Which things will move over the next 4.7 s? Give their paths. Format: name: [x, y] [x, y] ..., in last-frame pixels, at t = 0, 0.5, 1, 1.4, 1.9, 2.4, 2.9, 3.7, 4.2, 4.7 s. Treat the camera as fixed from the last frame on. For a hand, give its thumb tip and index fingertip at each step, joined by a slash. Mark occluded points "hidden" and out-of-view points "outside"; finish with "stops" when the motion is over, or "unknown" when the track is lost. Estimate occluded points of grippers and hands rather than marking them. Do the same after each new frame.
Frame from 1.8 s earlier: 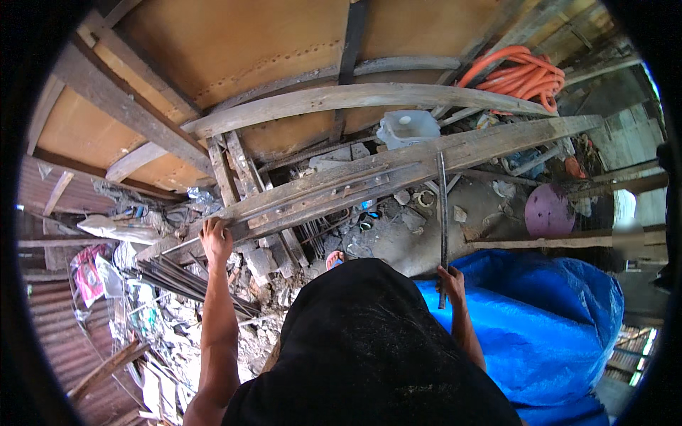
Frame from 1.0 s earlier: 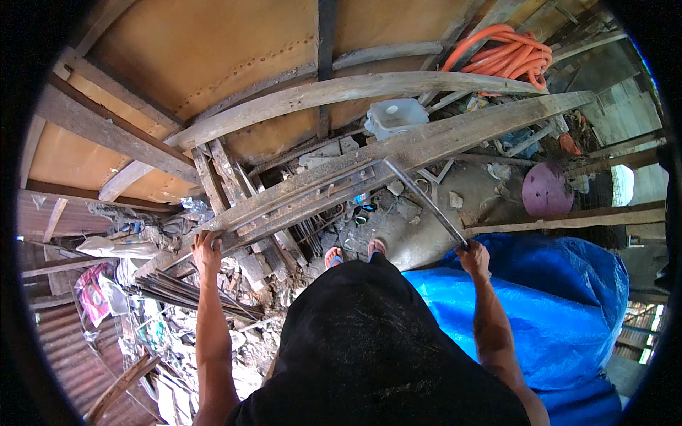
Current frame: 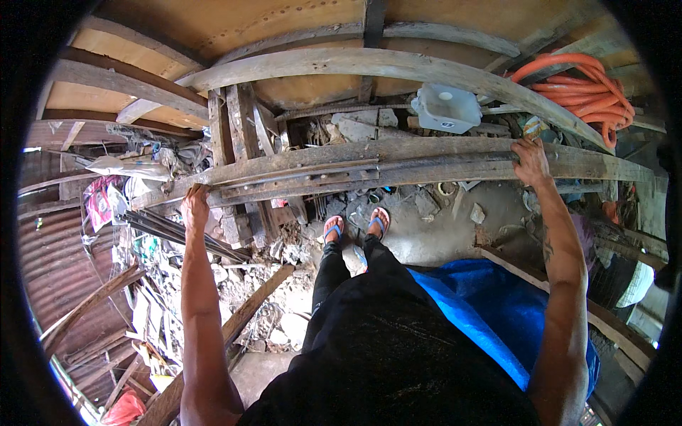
steel pipe: [453, 158] [447, 170] [445, 170] [444, 168] [453, 171] [452, 169] [453, 190] [425, 233] [379, 246] [376, 234]
steel rebar rod: [288, 173] [287, 171] [286, 171] [285, 172] [292, 171] [297, 166] [289, 141] [271, 194] stops
left hand: [204, 195]/[206, 187] [203, 196]/[207, 186] [202, 195]/[206, 187] [203, 194]/[208, 186] [209, 191]/[208, 185] [204, 187]/[203, 185] [204, 175]/[199, 172] [454, 282]/[453, 287] [374, 326]/[371, 319] [368, 318]/[356, 313]
right hand: [515, 163]/[514, 148] [507, 179]/[507, 165] [506, 181]/[506, 167] [506, 179]/[505, 163] [514, 185]/[518, 172] [513, 191]/[520, 181] [493, 253]/[502, 254] [445, 312]/[453, 309] [354, 337]/[362, 337] [340, 327]/[344, 317]

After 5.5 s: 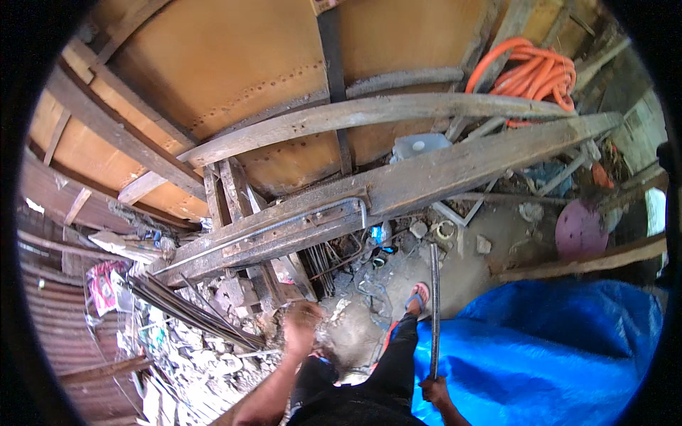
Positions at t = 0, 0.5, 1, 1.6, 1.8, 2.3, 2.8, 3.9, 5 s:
steel pipe: [436, 314] [479, 317] [464, 274] [403, 251] [403, 274] [440, 261] [434, 263] hidden [474, 167]
steel rebar rod: [272, 225] [275, 228] [272, 224] [192, 85] [151, 169] [185, 253] [196, 278] [323, 301] [312, 220]
left hand: [314, 317]/[312, 311] [219, 258]/[213, 246] [205, 249]/[201, 246] [166, 162]/[171, 174] [117, 145]/[127, 151] [87, 250]/[96, 243] [107, 281]/[113, 274] [232, 352]/[210, 354] [259, 259]/[258, 258]
right hand: [419, 385]/[423, 388] [490, 365]/[495, 366] [448, 357]/[454, 360] [429, 309]/[434, 305] [449, 306]/[460, 302] [484, 283]/[493, 278] [479, 288]/[486, 279] [509, 201]/[504, 182] [516, 163]/[515, 150]

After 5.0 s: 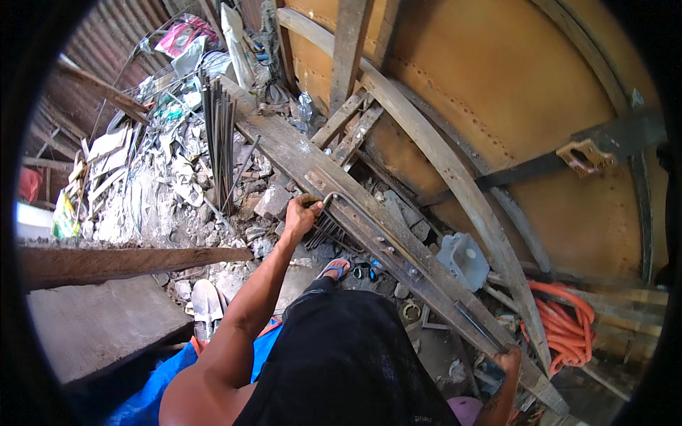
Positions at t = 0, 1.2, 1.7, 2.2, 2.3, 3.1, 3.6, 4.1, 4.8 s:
steel pipe: [476, 325] [444, 303] [445, 302] [447, 306] [449, 306] [450, 308] [450, 308] [444, 306] [457, 303]
steel rebar rod: [378, 229] [388, 237] [390, 241] [389, 237] [389, 237] [389, 237] [389, 237] [387, 235] [398, 213]
left hand: [320, 204]/[319, 201] [315, 200]/[318, 191] [319, 199]/[322, 186] [318, 199]/[322, 186] [317, 198]/[321, 186] [325, 193]/[330, 172] [322, 196]/[330, 175] [321, 197]/[327, 173] [329, 181]/[331, 154]
right hand: [492, 357]/[502, 351] [466, 333]/[477, 326] [466, 332]/[475, 326] [478, 343]/[493, 336] [477, 349]/[493, 341] [481, 349]/[493, 342] [479, 349]/[490, 339] [480, 348]/[486, 341] [471, 359]/[479, 356]

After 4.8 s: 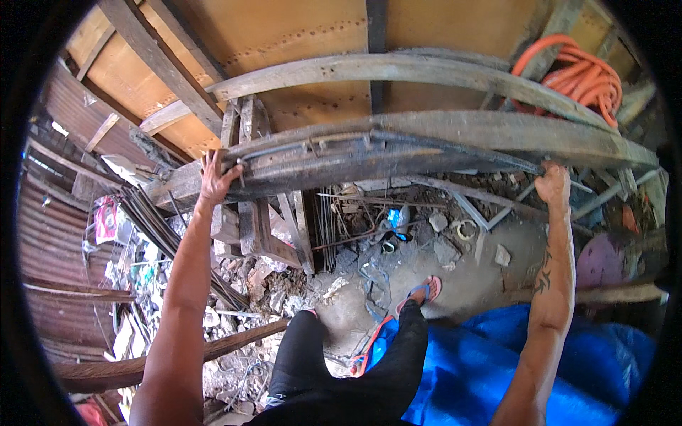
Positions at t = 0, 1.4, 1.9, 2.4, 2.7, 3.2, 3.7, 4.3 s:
steel pipe: [468, 150] [402, 236] [406, 235] [383, 255] [376, 260] [374, 248] [388, 262] [398, 286]
steel rebar rod: [325, 137] [316, 138] [316, 138] [316, 138] [316, 138] [319, 139] [325, 141] [311, 140]
left hand: [241, 168]/[226, 150] [394, 342]/[383, 338] [379, 342]/[362, 337] [381, 363]/[375, 366] [290, 261]/[285, 257] [260, 168]/[243, 146] [257, 173]/[240, 152] [240, 174]/[230, 156]
right hand: [544, 176]/[545, 166] [374, 366]/[385, 360] [333, 366]/[340, 368] [332, 384]/[341, 386] [335, 369]/[341, 381] [346, 351]/[352, 357] [392, 366]/[395, 372] [367, 414]/[372, 421]

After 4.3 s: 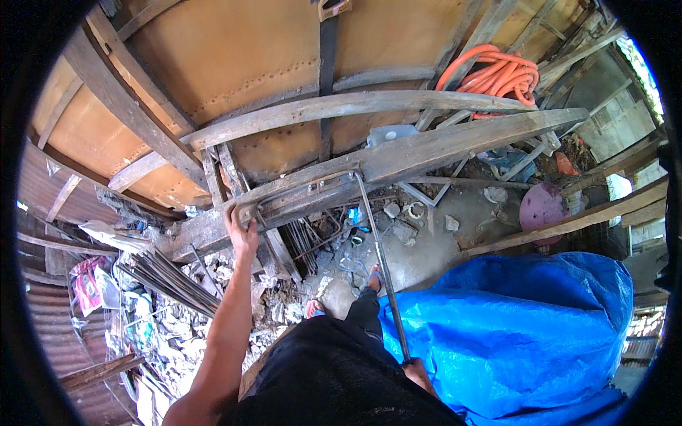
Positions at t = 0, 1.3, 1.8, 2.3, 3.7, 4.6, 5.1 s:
steel pipe: [384, 266] [387, 250] [418, 228] [424, 243] [408, 142] [404, 152] [404, 151]
steel rebar rod: [312, 182] [310, 185] [310, 182] [291, 217] [322, 219] stops
left hand: [255, 217]/[239, 203] [263, 220]/[253, 220] [260, 202]/[257, 207] [261, 270]/[266, 273] [341, 268]/[349, 270] [342, 268]/[354, 272] [345, 267]/[356, 273]
right hand: [397, 365]/[403, 368] [399, 329]/[407, 338] [462, 305]/[475, 308] [478, 301]/[489, 297] [460, 135]/[457, 123] [450, 142]/[450, 131] [450, 142]/[451, 130]

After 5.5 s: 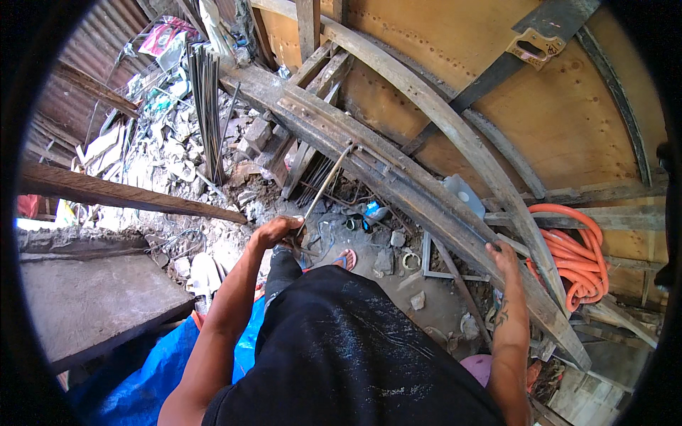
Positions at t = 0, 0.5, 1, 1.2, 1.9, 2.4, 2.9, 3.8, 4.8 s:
steel pipe: [448, 209] [449, 208] [448, 208] [448, 206] [446, 215] [444, 216] [443, 213] [440, 214] [395, 259]
left hand: [301, 220]/[301, 235] [302, 219]/[302, 236] [303, 219]/[303, 234] [302, 219]/[302, 232] [297, 209]/[295, 224] [294, 210]/[294, 224] [296, 217]/[297, 230] [293, 206]/[293, 219] [304, 196]/[299, 211]
right hand: [486, 247]/[497, 243] [487, 246]/[493, 244] [488, 245]/[492, 246] [487, 248]/[493, 246] [481, 259]/[493, 257] [483, 259]/[491, 259] [485, 255]/[492, 252] [474, 264]/[491, 258] [379, 322]/[382, 324]

